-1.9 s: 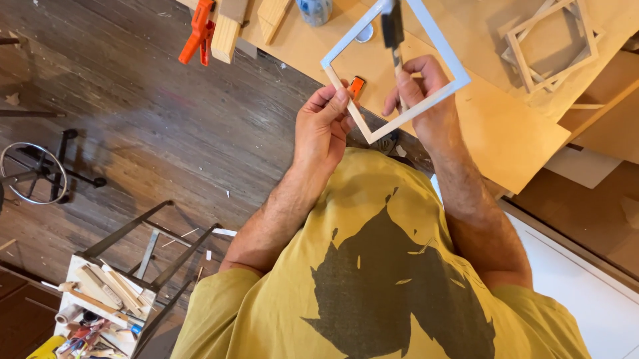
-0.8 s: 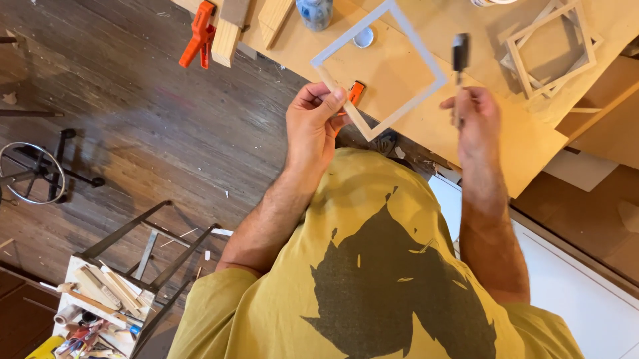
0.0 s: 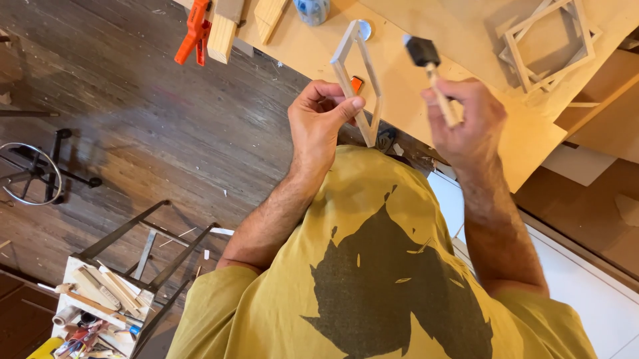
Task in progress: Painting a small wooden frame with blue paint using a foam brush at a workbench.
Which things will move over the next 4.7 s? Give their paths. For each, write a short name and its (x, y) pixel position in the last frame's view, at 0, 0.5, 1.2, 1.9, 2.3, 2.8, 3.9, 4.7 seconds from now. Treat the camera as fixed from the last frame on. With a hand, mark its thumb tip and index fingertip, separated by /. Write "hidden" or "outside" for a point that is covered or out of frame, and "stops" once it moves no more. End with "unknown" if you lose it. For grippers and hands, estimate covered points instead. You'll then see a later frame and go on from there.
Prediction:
small wooden frame, partly blue: (357, 82) (359, 89) (367, 94) (363, 102) (356, 94) (374, 71) (358, 60) (292, 42)
black foam brush with wooden handle: (432, 75) (394, 100) (392, 98) (394, 57) (393, 118) (403, 97) (461, 41) (401, 32)
left hand: (361, 99)/(346, 94) (363, 105)/(348, 99) (370, 116)/(356, 111) (364, 117)/(352, 112) (358, 110)/(346, 100) (363, 111)/(351, 104) (348, 113)/(336, 106) (271, 87)/(263, 83)
right hand: (435, 92)/(440, 84) (395, 114)/(397, 109) (389, 105)/(400, 93) (386, 69)/(395, 53) (389, 120)/(394, 116) (408, 78)/(408, 83) (470, 32)/(473, 29) (406, 39)/(408, 32)

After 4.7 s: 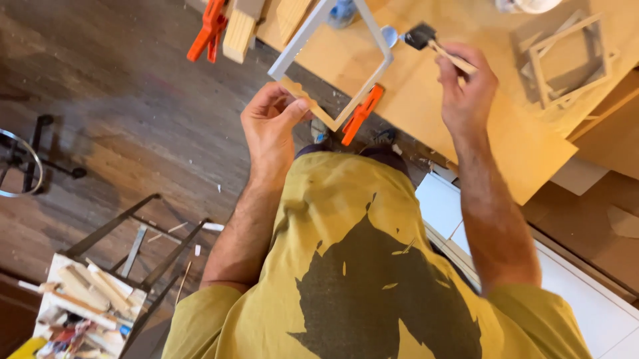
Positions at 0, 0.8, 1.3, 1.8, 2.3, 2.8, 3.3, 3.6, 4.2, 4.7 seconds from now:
small wooden frame, partly blue: (332, 55) (400, 47) (401, 54) (401, 55) (392, 57) (384, 63) (384, 62) (388, 63) (340, 64) (299, 90)
black foam brush with wooden handle: (437, 48) (485, 99) (465, 129) (464, 135) (444, 154) (439, 144) (414, 164) (477, 113) (475, 97) (400, 55)
left hand: (305, 100)/(297, 95) (368, 87)/(358, 76) (367, 93)/(356, 83) (360, 95)/(354, 85) (357, 96)/(348, 80) (350, 94)/(343, 80) (350, 94)/(342, 82) (350, 97)/(343, 84) (312, 97)/(301, 85) (268, 122)/(261, 110)
right hand: (442, 56)/(444, 48) (488, 111)/(485, 109) (472, 143)/(468, 140) (471, 148)/(469, 147) (449, 164)/(449, 160) (438, 160)/(445, 156) (415, 174)/(416, 176) (487, 108)/(478, 119) (490, 96)/(489, 94) (400, 67)/(397, 59)

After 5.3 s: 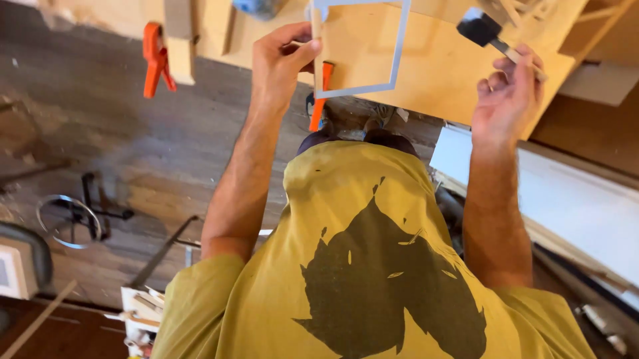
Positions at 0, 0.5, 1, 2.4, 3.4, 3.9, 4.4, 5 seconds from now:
small wooden frame, partly blue: (359, 46) (402, 57) (423, 39) (359, 9) (361, 15) (360, 19) (361, 21) (356, 10)
black foam brush with wooden handle: (499, 46) (549, 77) (551, 54) (500, 43) (525, 5) (510, 11) outside (389, 129)
left hand: (318, 42)/(320, 29) (401, 54)/(398, 40) (372, 56)/(380, 48) (309, 55)/(318, 46) (305, 60)/(314, 50) stops
right hand: (527, 56)/(519, 52) (578, 93)/(568, 87) (601, 47)/(576, 53) (509, 52)/(521, 49) outside outside outside (381, 145)/(393, 140)

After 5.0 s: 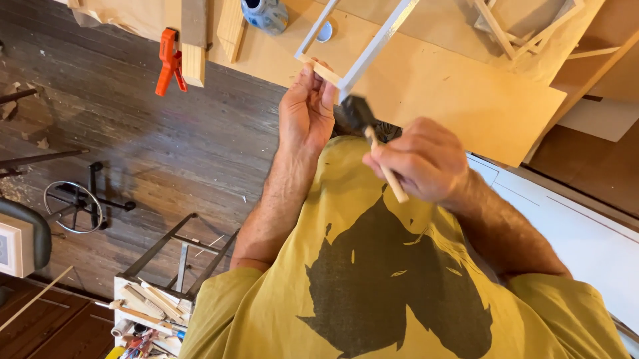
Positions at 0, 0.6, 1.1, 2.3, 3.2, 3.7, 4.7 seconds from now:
small wooden frame, partly blue: (357, 30) (350, 32) (349, 32) (356, 40) (369, 65) (396, 68) (387, 76)
black foam brush with wooden handle: (373, 142) (409, 110) (385, 130) (376, 160) (452, 89) (393, 143) (438, 74)
left hand: (306, 70)/(317, 61) (304, 72)/(314, 61) (306, 74)/(312, 66) (309, 78)/(312, 68) (343, 111)/(343, 104) (359, 123)/(357, 114) (361, 122)/(356, 117)
right hand: (365, 156)/(376, 152) (419, 120)/(419, 133) (375, 146)/(384, 157) (373, 171)/(384, 164) (458, 82)/(463, 89) (387, 125)/(395, 128) (437, 72)/(432, 86)

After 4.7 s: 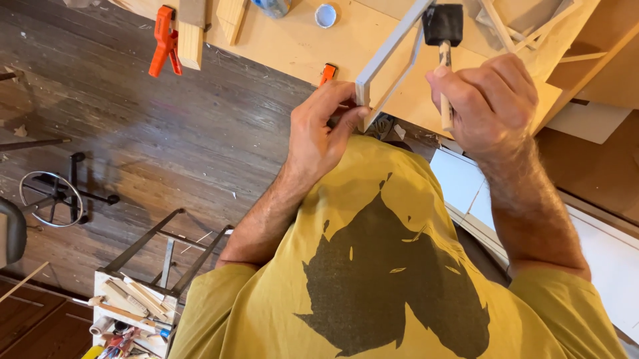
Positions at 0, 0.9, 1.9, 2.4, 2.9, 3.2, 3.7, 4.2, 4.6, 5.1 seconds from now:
small wooden frame, partly blue: (394, 60) (382, 46) (408, 60) (408, 62) (364, 56) (324, 63) (331, 64) (344, 56) (367, 57) (374, 58)
black foam brush with wooden handle: (444, 60) (482, 51) (407, 50) (409, 55) (426, 39) (360, 29) (345, 22) (366, 44) (355, 46) (368, 45)
left hand: (366, 106)/(361, 101) (334, 72)/(337, 51) (354, 78)/(356, 57) (354, 79)/(357, 58) (322, 76)/(321, 56) (285, 89)/(283, 71) (291, 93)/(289, 74) (299, 83)/(296, 63) (316, 81)/(315, 60) (321, 80)/(321, 59)
right hand: (443, 59)/(439, 72) (492, 71)/(504, 68) (426, 63)/(431, 55) (431, 68)/(436, 61) (440, 41)/(441, 37) (369, 32)/(364, 27) (360, 33)/(352, 22) (395, 47)/(394, 38) (382, 54)/(384, 43) (400, 45)/(396, 42)

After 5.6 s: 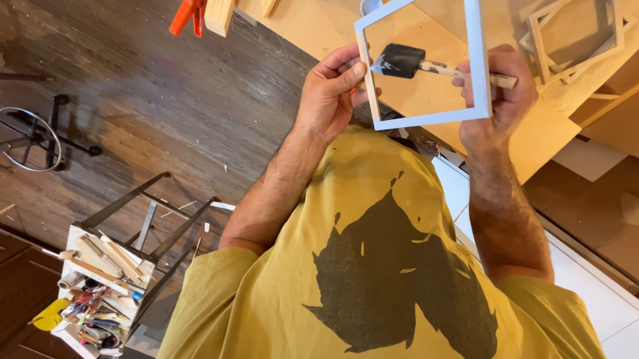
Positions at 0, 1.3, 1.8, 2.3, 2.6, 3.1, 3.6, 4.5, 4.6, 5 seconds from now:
small wooden frame, partly blue: (421, 58) (432, 66) (423, 59) (409, 70) (407, 77) (426, 75) (428, 76) (425, 74) stops
black foam brush with wooden handle: (439, 69) (438, 80) (534, 58) (580, 101) (572, 100) (485, 81) (457, 92) (489, 73) (482, 70) (467, 98)
left hand: (362, 69)/(364, 48) (371, 73)/(373, 51) (368, 69)/(368, 51) (396, 71)/(390, 54) (401, 74)/(395, 46) (398, 82)/(395, 46) (397, 86)/(395, 46) (391, 80)/(390, 54) (391, 80)/(390, 55) (386, 83)/(386, 56)
right hand: (475, 74)/(469, 66) (475, 45)/(463, 47) (586, 44)/(569, 46) outside/(619, 108) (633, 106)/(610, 100) (513, 95)/(505, 83) (484, 98)/(475, 99) (522, 88)/(513, 84) (511, 79)/(504, 71) (500, 101)/(489, 92)

